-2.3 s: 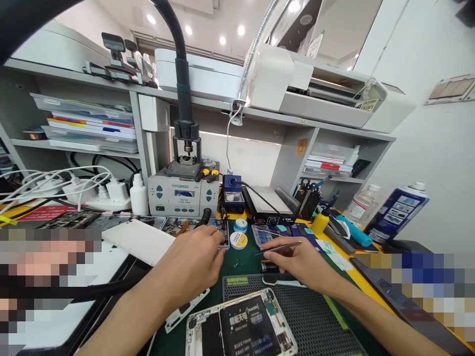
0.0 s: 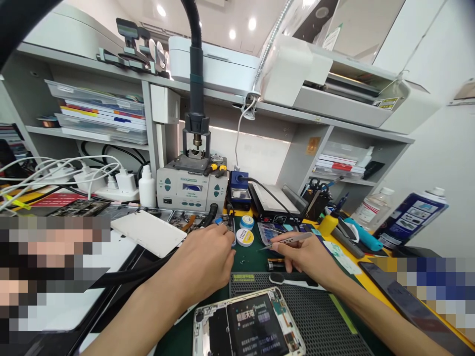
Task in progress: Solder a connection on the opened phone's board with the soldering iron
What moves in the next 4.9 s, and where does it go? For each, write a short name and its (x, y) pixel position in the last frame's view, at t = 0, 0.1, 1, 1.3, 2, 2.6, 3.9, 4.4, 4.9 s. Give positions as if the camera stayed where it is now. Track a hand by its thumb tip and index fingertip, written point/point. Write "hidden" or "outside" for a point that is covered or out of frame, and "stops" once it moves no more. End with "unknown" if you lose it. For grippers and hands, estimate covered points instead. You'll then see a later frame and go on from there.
straight metal tweezers: (286, 241) (286, 242) (286, 243) (290, 240) (286, 243) (304, 230) (289, 235) (283, 237) (283, 237)
curved-tip metal tweezers: hidden hidden hidden hidden hidden hidden hidden (334, 201) (299, 256)
right hand: (272, 243)/(270, 247) (272, 243)/(270, 247) (271, 244)/(269, 250) (274, 242)/(273, 246) (271, 244)/(269, 247) (288, 230)/(286, 233) (294, 235)/(292, 231) (335, 209)/(334, 211) (302, 260)/(297, 264)

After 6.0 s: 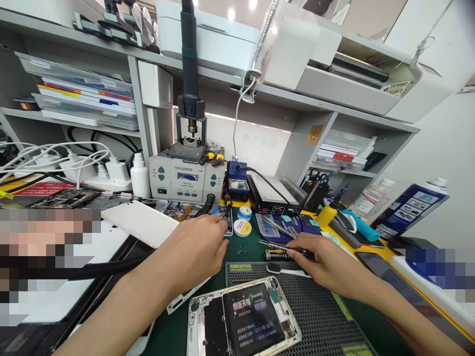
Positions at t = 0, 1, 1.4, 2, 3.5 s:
left hand: (225, 238)/(220, 244) (226, 239)/(222, 245) (227, 239)/(222, 246) (226, 240)/(221, 246) (237, 243)/(238, 244)
right hand: (289, 250)/(285, 257) (287, 250)/(284, 258) (286, 250)/(283, 258) (287, 252)/(284, 259) (290, 253)/(292, 265)

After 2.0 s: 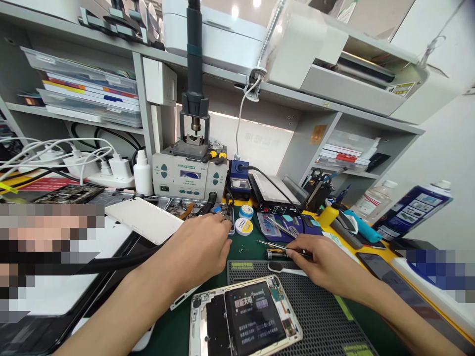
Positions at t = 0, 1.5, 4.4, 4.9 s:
curved-tip metal tweezers: (288, 248) (290, 250) hidden (362, 254)
left hand: (229, 238)/(223, 244) (240, 241)/(241, 242) outside unknown
right hand: (289, 251)/(286, 258) (292, 252)/(294, 264) unknown

